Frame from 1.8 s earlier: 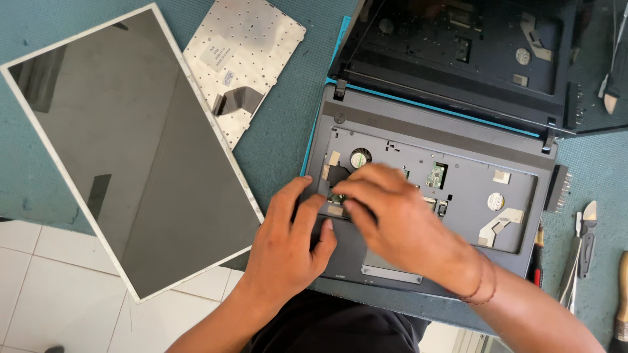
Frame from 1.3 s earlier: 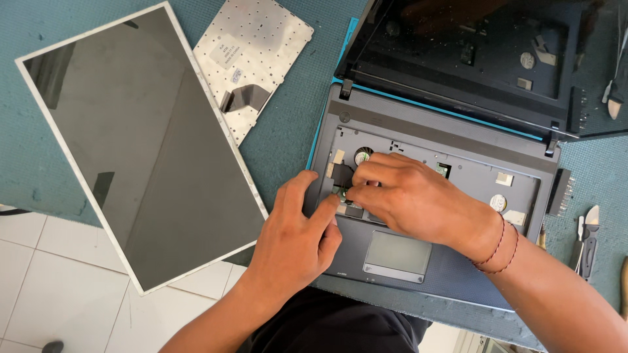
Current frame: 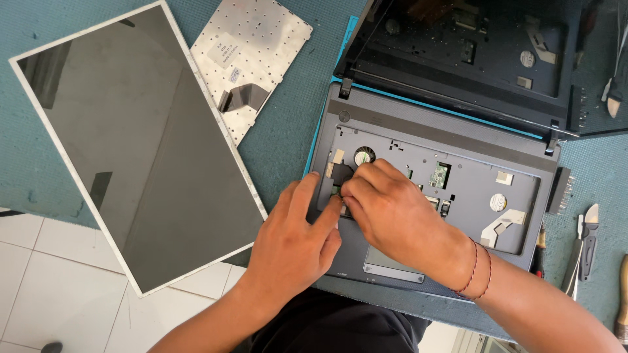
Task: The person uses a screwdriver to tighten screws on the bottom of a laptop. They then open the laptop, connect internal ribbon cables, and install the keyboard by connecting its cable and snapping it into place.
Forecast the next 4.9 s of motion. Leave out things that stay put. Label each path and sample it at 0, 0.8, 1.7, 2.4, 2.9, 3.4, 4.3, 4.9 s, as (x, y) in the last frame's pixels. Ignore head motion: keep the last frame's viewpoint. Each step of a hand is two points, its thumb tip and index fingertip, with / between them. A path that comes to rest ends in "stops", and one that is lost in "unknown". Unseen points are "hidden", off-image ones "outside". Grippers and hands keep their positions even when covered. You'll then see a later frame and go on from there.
left hand: (328, 217)/(335, 198) (325, 218)/(335, 197) (343, 212)/(341, 199) (342, 211)/(342, 194) (340, 209)/(340, 196) (341, 213)/(339, 196) (361, 225)/(361, 203) (446, 224)/(447, 212)
right hand: (350, 193)/(351, 202) (350, 197)/(349, 204) (355, 210)/(352, 210) (356, 214)/(350, 207) (352, 223)/(348, 201) (370, 243)/(364, 203) (467, 231)/(467, 217) (470, 223)/(467, 221)

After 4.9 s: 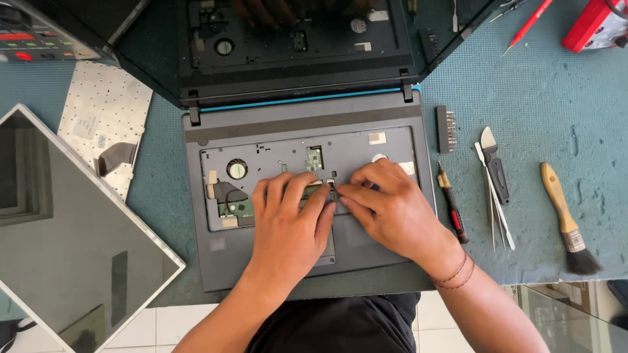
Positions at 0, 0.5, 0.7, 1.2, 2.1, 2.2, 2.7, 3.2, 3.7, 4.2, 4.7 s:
left hand: (329, 202)/(325, 191) (314, 196)/(322, 187) (319, 184)/(320, 181) (323, 179)/(313, 191) (308, 206)/(317, 196) (311, 206)/(318, 196) (318, 207)/(318, 192) (318, 208)/(323, 188) (320, 210)/(325, 194) (342, 226)/(327, 193) (346, 227)/(327, 188)
right hand: (343, 195)/(339, 194) (335, 190)/(332, 192) (336, 193)/(334, 193) (337, 193)/(335, 196) (336, 189)/(329, 188) (336, 188)/(330, 186) (334, 188)/(330, 190) (336, 188)/(345, 186) (340, 175)/(341, 173) (337, 185)/(332, 182) (340, 183)/(333, 180)

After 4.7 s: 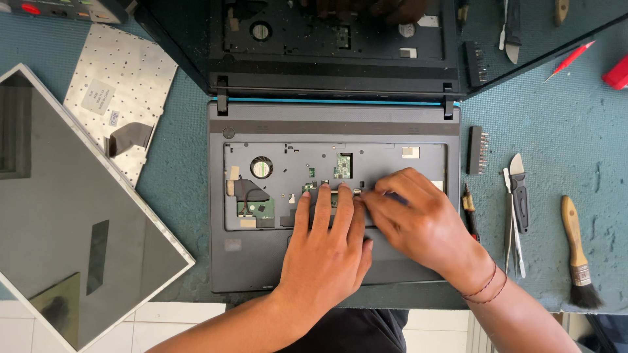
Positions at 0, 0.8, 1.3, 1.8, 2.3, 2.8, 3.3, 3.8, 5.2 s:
white-framed LCD panel: (53, 210) (53, 210) (53, 210) (53, 210) (53, 210) (53, 210) (37, 222) (10, 239) outside
laptop keyboard with silver back: (119, 101) (119, 101) (119, 101) (119, 101) (119, 101) (119, 101) (119, 101) (110, 101) (278, 255)
left hand: (369, 241)/(355, 200) (366, 245)/(356, 207) (367, 247)/(354, 206) (368, 247)/(351, 206) (147, 266)/(136, 247) (75, 317)/(57, 303) (141, 314)/(82, 275) (98, 326)/(94, 320) (134, 261)/(136, 263)
right hand: (372, 197)/(366, 193) (373, 195)/(366, 200) (370, 200)/(361, 200) (382, 206)/(361, 198) (388, 194)/(374, 188) (173, 303)/(161, 289) (155, 241)/(151, 221) (93, 177)/(132, 185) (309, 296)/(327, 296)

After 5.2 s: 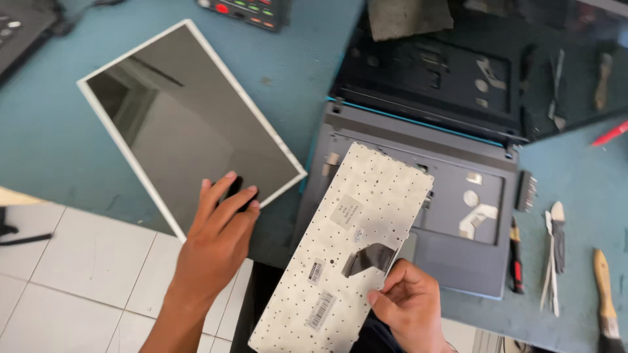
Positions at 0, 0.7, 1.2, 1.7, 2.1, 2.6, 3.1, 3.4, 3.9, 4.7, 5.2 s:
laptop keyboard with silver back: (345, 250) (393, 259) (453, 226) (504, 204) (538, 201) (547, 215) (428, 250) (395, 223) (483, 232) (405, 253) (398, 252)
left hand: (254, 213)/(254, 216) (336, 269)/(334, 220) (430, 318)/(416, 256) (435, 343)/(422, 311) (444, 286)/(426, 231) (411, 209)/(423, 208) (377, 251)/(391, 251) (359, 216)/(316, 165) (445, 241)/(458, 198) (380, 266)/(398, 261) (394, 242)/(389, 231)
right hand: (369, 292)/(388, 294) (412, 307)/(434, 310) (485, 280)/(504, 281) (525, 258)/(543, 263) (521, 252)/(554, 228) (597, 241)/(618, 196) (519, 262)/(497, 231) (504, 281)/(491, 236) (621, 345)/outside (476, 287)/(485, 284) (475, 288)/(466, 283)

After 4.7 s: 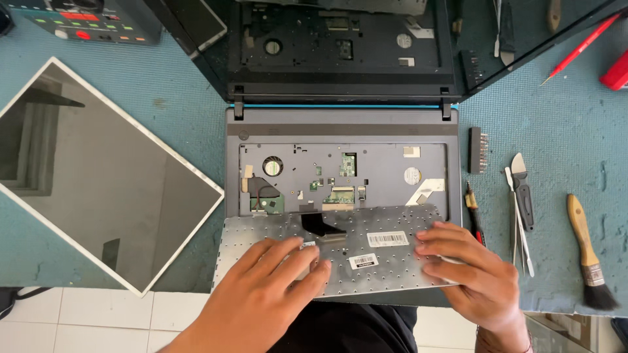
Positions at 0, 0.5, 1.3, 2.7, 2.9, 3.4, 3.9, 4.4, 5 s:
laptop keyboard with silver back: (334, 252) (337, 246) (341, 241) stops
left hand: (305, 275)/(321, 266) (330, 238)/(324, 226) (336, 205)/(327, 202) (333, 190)/(329, 199) (330, 190)/(326, 201) (333, 188)/(328, 198) (348, 210)/(322, 207) (306, 212)/(327, 204) (314, 212)/(331, 196)
right hand: (419, 270)/(425, 268) (424, 268)/(409, 268) (358, 190)/(354, 192) (360, 199)/(351, 205) (357, 197)/(350, 204) (358, 190)/(353, 199) (366, 185)/(361, 196) (364, 185)/(359, 194) (355, 190)/(353, 189)

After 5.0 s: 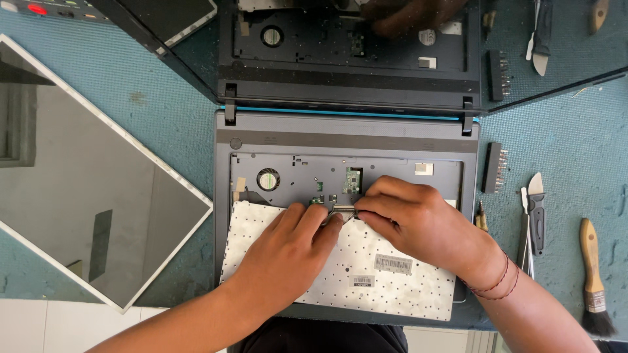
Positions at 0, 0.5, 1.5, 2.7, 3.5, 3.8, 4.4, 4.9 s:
right hand: (360, 214)/(357, 212) (361, 211)/(359, 215) (362, 213)/(364, 223) (363, 210)/(357, 211) (369, 210)/(366, 222) (366, 211)/(358, 219) (365, 226)/(365, 230) (363, 227)/(358, 214)

